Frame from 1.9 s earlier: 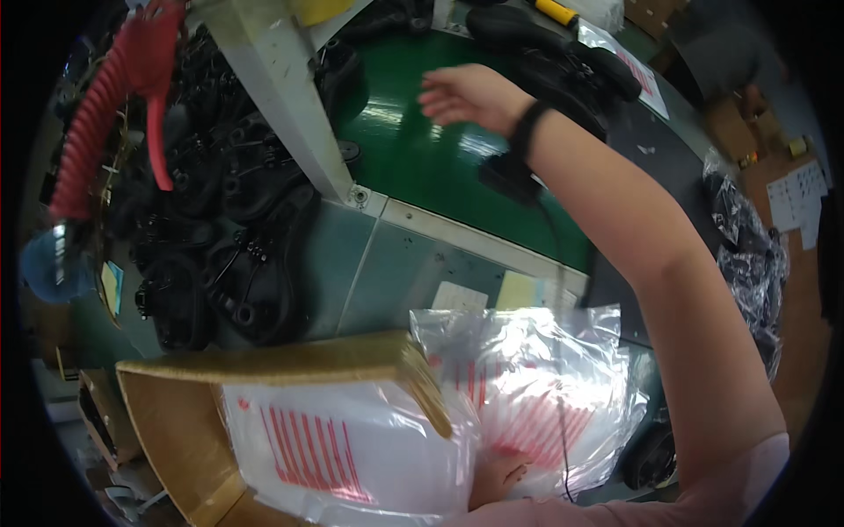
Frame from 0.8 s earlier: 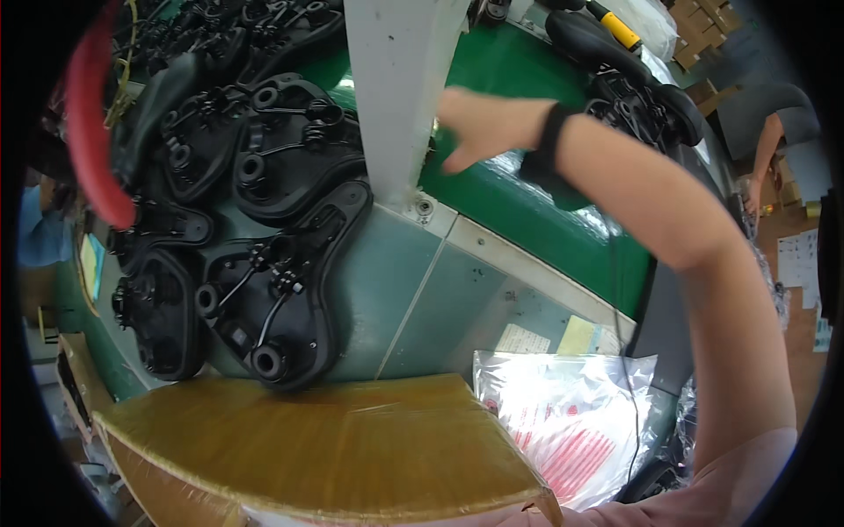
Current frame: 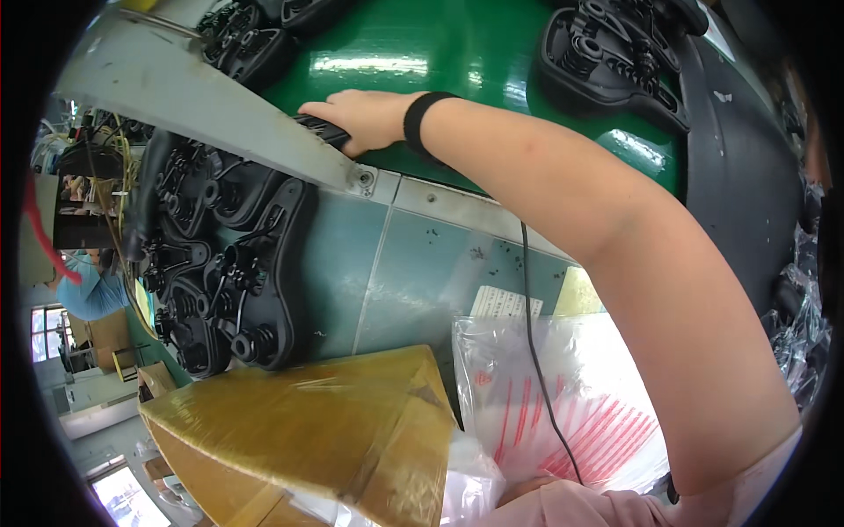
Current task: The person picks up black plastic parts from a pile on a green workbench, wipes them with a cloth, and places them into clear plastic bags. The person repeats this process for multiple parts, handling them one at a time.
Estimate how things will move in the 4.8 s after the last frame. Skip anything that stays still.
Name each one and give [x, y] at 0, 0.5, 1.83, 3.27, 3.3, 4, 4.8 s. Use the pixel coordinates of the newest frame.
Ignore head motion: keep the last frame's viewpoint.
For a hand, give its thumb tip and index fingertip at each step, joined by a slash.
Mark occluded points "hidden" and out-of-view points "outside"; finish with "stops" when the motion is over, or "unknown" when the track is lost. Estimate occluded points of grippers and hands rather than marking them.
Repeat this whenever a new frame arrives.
black bicycle saddle: [248, 182] outside [710, 425] [683, 396] [663, 407] [687, 376] [764, 355]
clear plastic bag with red print: hidden hidden [567, 392] [581, 429] [578, 429] [713, 432] [761, 359]
saddle wrapped in clear plastic: hidden hidden [752, 391] [752, 391] [752, 391] [752, 391] [737, 402]
left hand: [548, 479]/[555, 467] [548, 489]/[555, 480] [633, 447]/[631, 424] [596, 483]/[606, 463] [599, 479]/[607, 457] outside [761, 371]/[746, 351]
right hand: [345, 152]/[306, 117] outside [691, 487]/[696, 462] [668, 499]/[702, 472] [666, 503]/[700, 480] [689, 494]/[701, 455] [744, 468]/[765, 452]

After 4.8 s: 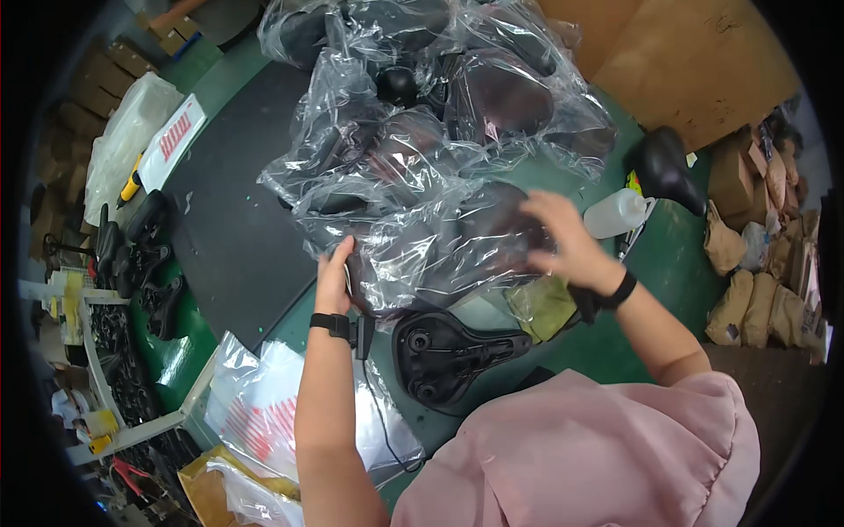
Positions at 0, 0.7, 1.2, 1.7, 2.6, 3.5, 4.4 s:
black bicycle saddle: [363, 211] [341, 137] [283, 80] hidden hidden hidden hidden
black bicycle saddle: [164, 306] [164, 306] [164, 306] [164, 306] [164, 306] [171, 325] [369, 346]
clear plastic bag with red print: [369, 213] [341, 137] [282, 80] hidden hidden hidden hidden
clear plastic bag with red print: hidden hidden hidden hidden [310, 418] [310, 418] [292, 416]
saddle wrapped in clear plastic: [393, 266] [307, 201] [277, 123] [255, 124] [255, 124] hidden hidden
saddle wrapped in clear plastic: [494, 231] [396, 198] [331, 100] [312, 108] [312, 108] hidden hidden
left hand: [349, 238]/[346, 241] [270, 157]/[273, 163] [242, 100]/[245, 104] [251, 207]/[264, 199] [427, 388]/[446, 408] [328, 425]/[303, 412] [334, 398]/[328, 396]
right hand: [535, 252]/[526, 205] [359, 166]/[360, 133] [299, 70]/[310, 54] [382, 80]/[390, 54] outside [180, 310]/[183, 292] [411, 381]/[420, 339]

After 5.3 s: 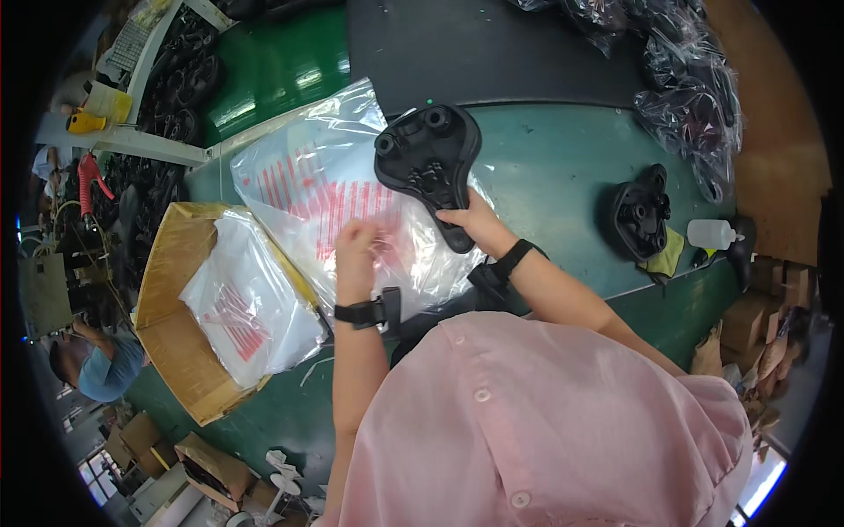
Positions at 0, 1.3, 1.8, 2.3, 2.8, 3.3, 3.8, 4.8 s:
black bicycle saddle: [429, 161] [454, 104] hidden hidden hidden hidden hidden hidden
black bicycle saddle: hidden [192, 120] [192, 120] [208, 109] [425, 78] [493, 106] [482, 126] [411, 167]
clear plastic bag with red print: [369, 224] [465, 123] hidden hidden hidden hidden hidden hidden
clear plastic bag with red print: hidden hidden hidden hidden [367, 214] [362, 213] [366, 221] [417, 154]
left hand: [372, 222]/[377, 226] [522, 227]/[523, 193] [418, 250]/[402, 215] [421, 249]/[408, 214] [381, 245]/[352, 218] [431, 236]/[423, 214] [393, 228]/[396, 239] [488, 324]/[508, 299]
right hand: [438, 214]/[443, 193] [493, 156]/[489, 136] [255, 73]/[260, 79] [226, 92]/[240, 87] [482, 46]/[456, 39] [532, 129]/[540, 92] [516, 173]/[518, 174] [474, 237]/[464, 209]

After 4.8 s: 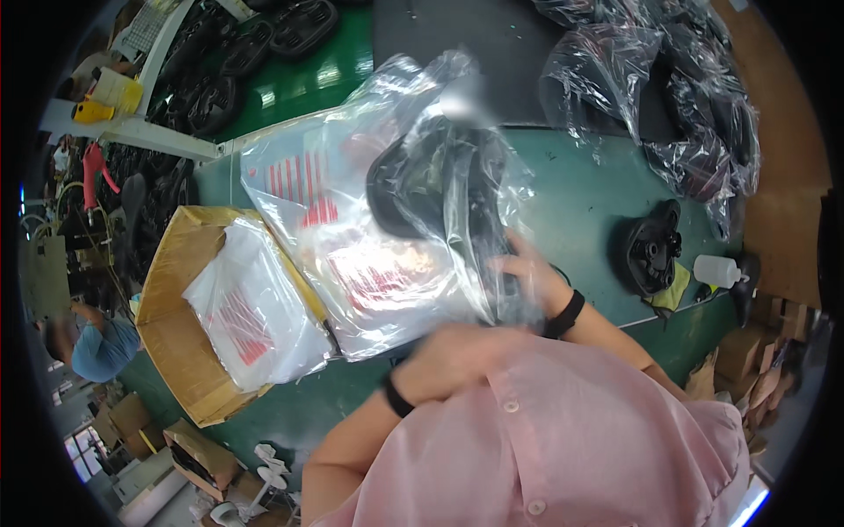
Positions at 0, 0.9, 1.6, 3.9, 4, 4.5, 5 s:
black bicycle saddle: [303, 26] [303, 26] [368, 26] [489, 252] [467, 247] [476, 183] [483, 108]
clear plastic bag with red print: hidden [325, 134] [325, 134] [519, 270] [505, 275] [485, 188] [473, 125]
left hand: [500, 358]/[521, 335] [417, 296]/[421, 271] [407, 309]/[409, 297] [531, 346]/[545, 333] [579, 332]/[587, 321] [556, 333]/[574, 317] [531, 276]/[539, 257]
right hand: [491, 266]/[482, 234] [412, 7]/[407, 16] [463, 8]/[453, 8] [539, 298]/[521, 273] [528, 291]/[523, 260] [520, 260]/[521, 230] [544, 180]/[553, 158]

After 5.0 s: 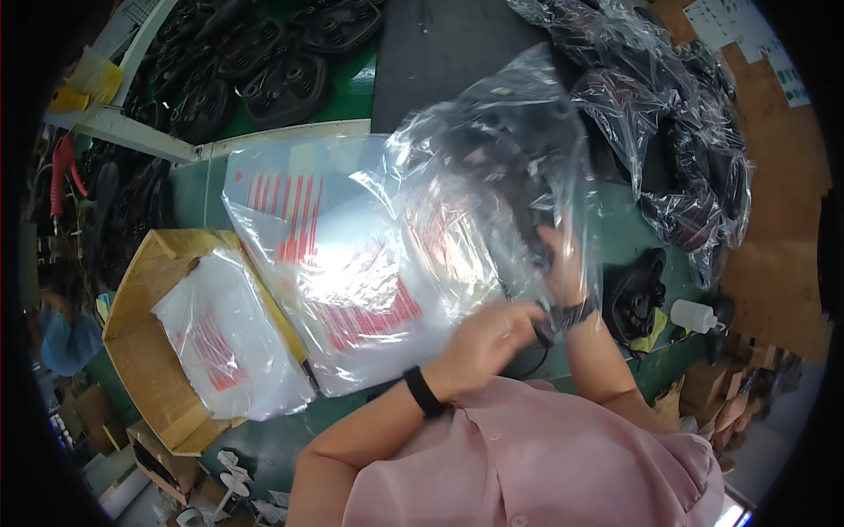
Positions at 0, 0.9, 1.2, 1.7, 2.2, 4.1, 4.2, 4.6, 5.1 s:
black bicycle saddle: [285, 90] [282, 88] [262, 163] [474, 349] [570, 329] [446, 329] [448, 330] [510, 284] [676, 84]
clear plastic bag with red print: hidden hidden hidden [395, 246] [395, 246] [402, 278] [403, 283] [505, 250] [662, 90]
left hand: [527, 337]/[538, 319] [387, 320]/[375, 287] [294, 297]/[301, 258] [358, 364]/[348, 281] [466, 282]/[470, 250] [382, 295]/[387, 278] [395, 303]/[398, 283] [540, 419]/[554, 402] [403, 278]/[396, 234]
right hand: [545, 232]/[553, 206] [319, 69]/[332, 79] [347, 166]/[344, 137] [561, 340]/[549, 275] [564, 363]/[561, 334] [492, 332]/[489, 301] [491, 334]/[487, 303] [513, 323]/[507, 294] [678, 119]/[660, 112]

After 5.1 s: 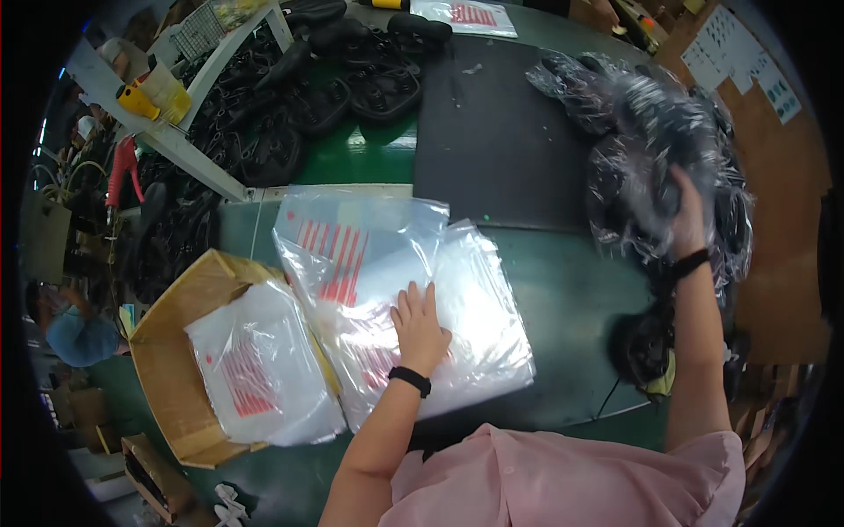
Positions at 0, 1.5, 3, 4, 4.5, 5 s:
black bicycle saddle: [385, 90] [543, 247] [468, 296] [490, 294] [513, 281] [549, 297]
clear plastic bag with red print: [356, 257] [399, 326] [405, 334] [412, 340] [427, 346] [437, 338]
left hand: [435, 326]/[431, 286] [452, 388]/[448, 386] [448, 357]/[440, 365] [412, 364]/[411, 365] [369, 358]/[375, 361] [471, 355]/[466, 358]
right hand: [673, 169]/[658, 165] [540, 193]/[529, 183] [478, 344]/[468, 333] [498, 342]/[492, 327] [511, 321]/[503, 314] [539, 341]/[539, 319]

